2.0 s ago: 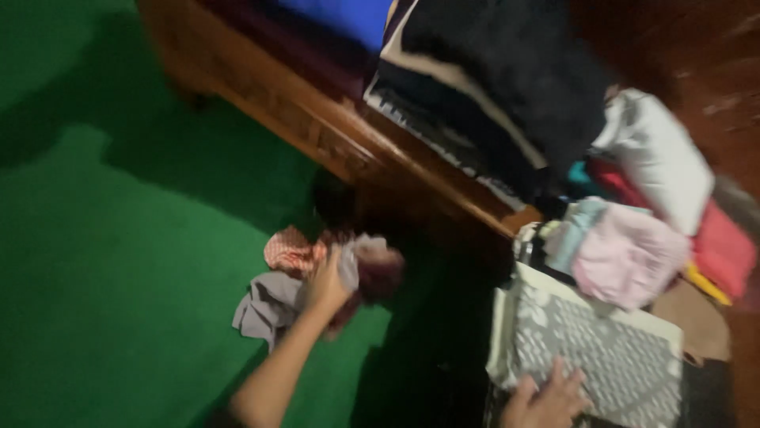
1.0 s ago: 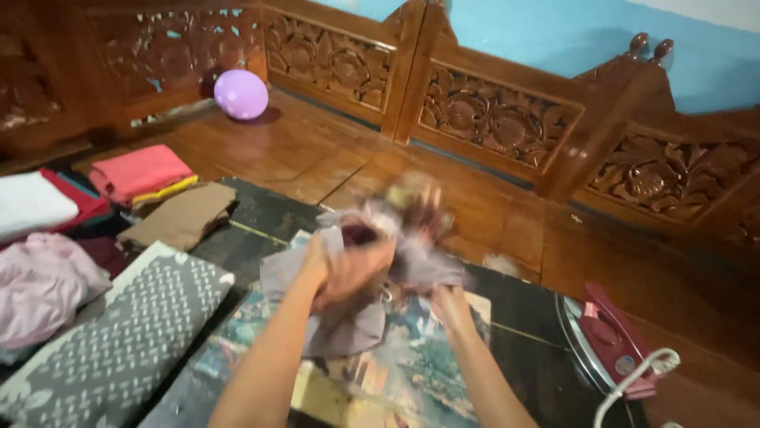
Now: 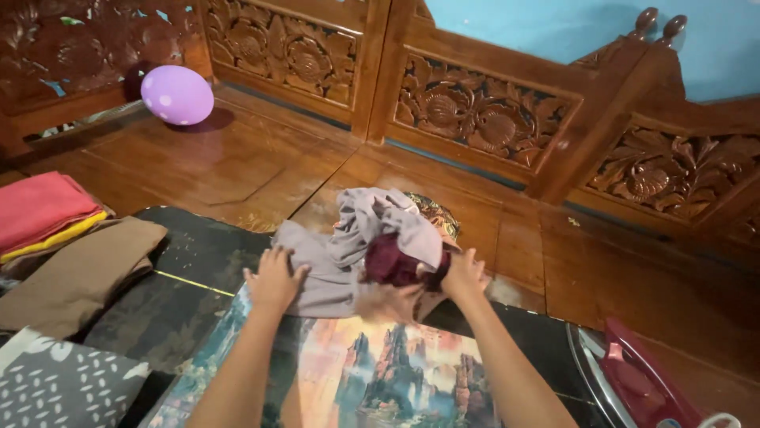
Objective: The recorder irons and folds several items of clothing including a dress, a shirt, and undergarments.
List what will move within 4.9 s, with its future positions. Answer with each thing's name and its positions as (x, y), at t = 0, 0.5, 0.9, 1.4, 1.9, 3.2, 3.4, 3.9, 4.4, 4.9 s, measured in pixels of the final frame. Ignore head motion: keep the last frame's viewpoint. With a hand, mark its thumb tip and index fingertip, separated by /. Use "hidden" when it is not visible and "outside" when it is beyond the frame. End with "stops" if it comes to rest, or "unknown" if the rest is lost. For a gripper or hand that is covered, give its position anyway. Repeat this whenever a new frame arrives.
mauve-grey garment: (350, 244) (328, 256) (361, 98) outside outside outside outside outside (393, 356) (577, 343)
bunch of maroon and beige clothes: (398, 267) (428, 296) stops
pale blue face mask with white ties: (387, 270) (415, 297) (438, 319) (438, 319) (438, 319) (438, 319) (438, 319) (438, 319) hidden hidden
left hand: (308, 267)/(296, 249) (252, 255)/(256, 248) (69, 96)/(88, 80) (201, 399)/(251, 369) outside (200, 347)/(212, 335) (213, 383)/(205, 371) outside outside/(11, 43) outside
right hand: (449, 275)/(450, 247) (394, 202)/(402, 184) (638, 60)/(612, 50) outside (476, 391)/(471, 365) (333, 330)/(342, 301) (398, 343)/(398, 324) (403, 410)/(410, 401) outside outside

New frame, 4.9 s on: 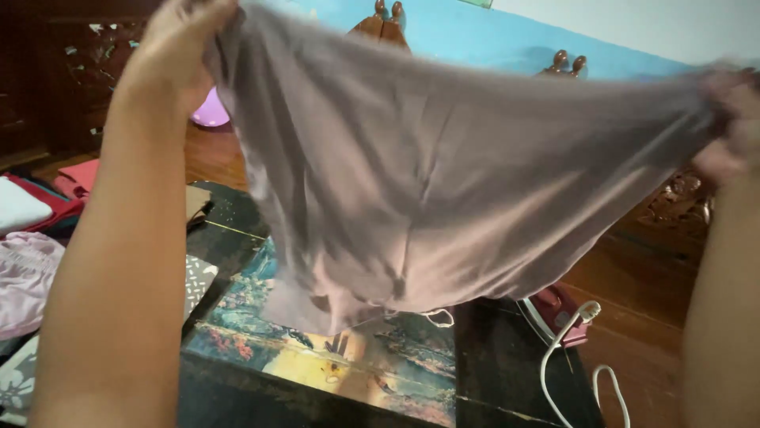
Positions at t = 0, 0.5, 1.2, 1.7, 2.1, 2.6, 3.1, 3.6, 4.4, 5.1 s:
mauve-grey garment: (427, 178) (397, 242) (387, 271) (368, 343) (357, 333) stops
dark red clothes iron: (552, 315) (552, 315) (552, 315) (552, 315) (552, 315) (547, 298) (437, 371) (466, 349) (359, 368) (299, 358)
left hand: (232, 19)/(233, 4) (280, 88)/(260, 67) (198, 277)/(197, 265) (156, 421)/(158, 415) (222, 345)/(224, 326) (379, 354)/(365, 325) (371, 359)/(366, 323) (371, 368)/(365, 338) (265, 384)/(252, 347) (237, 407)/(206, 380)
right hand: (673, 103)/(673, 96) (599, 154)/(604, 140) (611, 367)/(608, 357) outside (554, 331)/(564, 317) (542, 276)/(562, 275) (429, 367)/(435, 345) (464, 341)/(480, 335) (369, 359)/(375, 334) (306, 346)/(313, 322)

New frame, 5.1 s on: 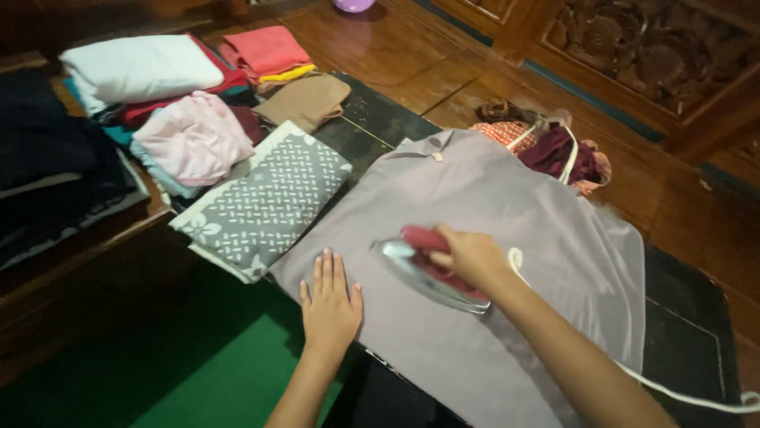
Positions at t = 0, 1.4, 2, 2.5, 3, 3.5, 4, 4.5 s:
mauve-grey garment: (475, 262) (475, 262) (475, 262) (495, 252) (495, 254) (494, 251) (496, 247) (498, 246)
dark red clothes iron: (433, 269) (488, 217) (759, 286) outside outside stops
left hand: (357, 288)/(335, 257) (411, 231)/(400, 204) (414, 239)/(398, 209) (550, 203)/(555, 183) (526, 211)/(534, 199) (510, 202)/(530, 193) (459, 173)/(469, 155) (561, 214)/(568, 195)
right hand: (428, 257)/(439, 237) (489, 193)/(501, 183) outside (734, 283)/outside (586, 285)/(585, 275) (563, 263)/(572, 245) (665, 271)/(665, 265) (606, 311)/(596, 284)

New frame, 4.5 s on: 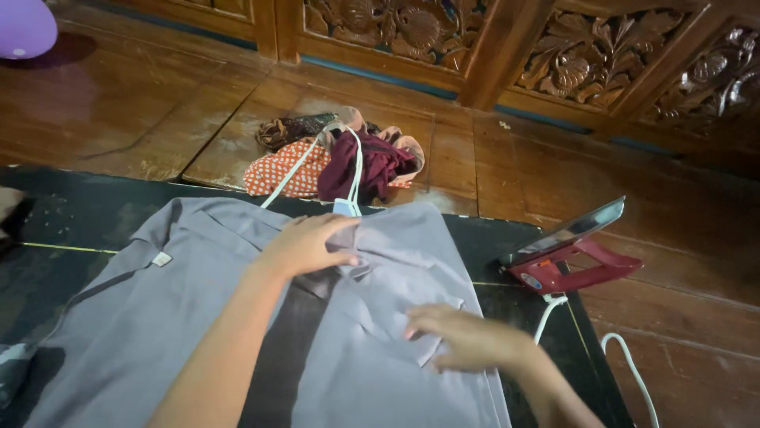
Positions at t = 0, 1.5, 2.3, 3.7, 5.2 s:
mauve-grey garment: (297, 327) (316, 323) (374, 83) (365, 80) (340, 306)
left hand: (346, 255)/(346, 225) (430, 170)/(423, 167) outside unknown
right hand: (435, 360)/(413, 331) (438, 219)/(462, 195) outside outside outside/(515, 391)

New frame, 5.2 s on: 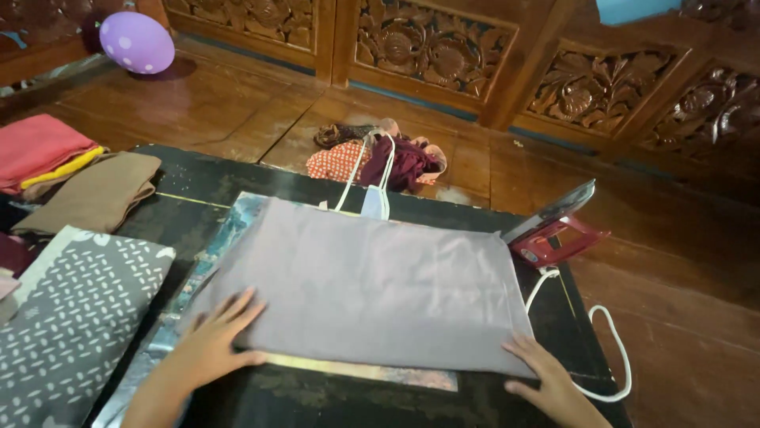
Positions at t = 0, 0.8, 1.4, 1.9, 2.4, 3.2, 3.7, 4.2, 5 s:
mauve-grey garment: (368, 289) (369, 284) (361, 299) (358, 317) (374, 305) (309, 335) (269, 331) (243, 329) (229, 283)
left hand: (264, 350)/(264, 294) (192, 173)/(185, 169) (214, 326)/(221, 311) (218, 369)/(220, 341) (203, 300)/(194, 284) (291, 321)/(297, 294) (183, 336)/(169, 304) (280, 361)/(278, 332) (184, 298)/(166, 278)
right hand: (510, 377)/(507, 338) (565, 206)/(563, 207) (529, 322)/(526, 315) (520, 354)/(517, 333) (548, 311)/(549, 294) (377, 277)/(391, 219) (345, 319)/(347, 301) (282, 318)/(295, 269) (228, 280)/(246, 266)

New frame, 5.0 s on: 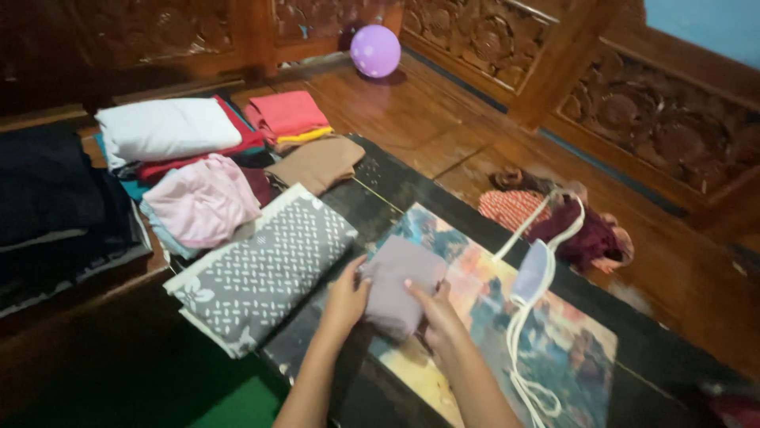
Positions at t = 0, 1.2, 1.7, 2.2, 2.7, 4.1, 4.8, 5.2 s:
mauve-grey garment: (401, 283) (315, 156) (310, 130) (259, 256) (282, 253) stops
orange and white patterned garment: (513, 209) (513, 209) (513, 209) (513, 209) (513, 209) (552, 261) (494, 344) (498, 347)
folded tan garment: (317, 163) (317, 163) (263, 187) (312, 209) (341, 219) stops
pale blue face mask with white ties: (533, 272) (533, 272) (533, 272) (533, 272) (568, 271) hidden (617, 291) (617, 291)
left hand: (369, 279)/(363, 256) (296, 206)/(284, 194) (220, 232)/(233, 201) (240, 283)/(182, 272) (517, 272)/(509, 239) (529, 207)/(542, 223) (460, 281)/(450, 271) (478, 277)/(468, 274)
right hand: (408, 282)/(421, 275) (322, 156)/(319, 157) (330, 147)/(307, 148) (323, 269)/(327, 262) (543, 296)/(546, 279) (601, 284)/(591, 275) (504, 302)/(509, 291) (503, 309)/(510, 303)

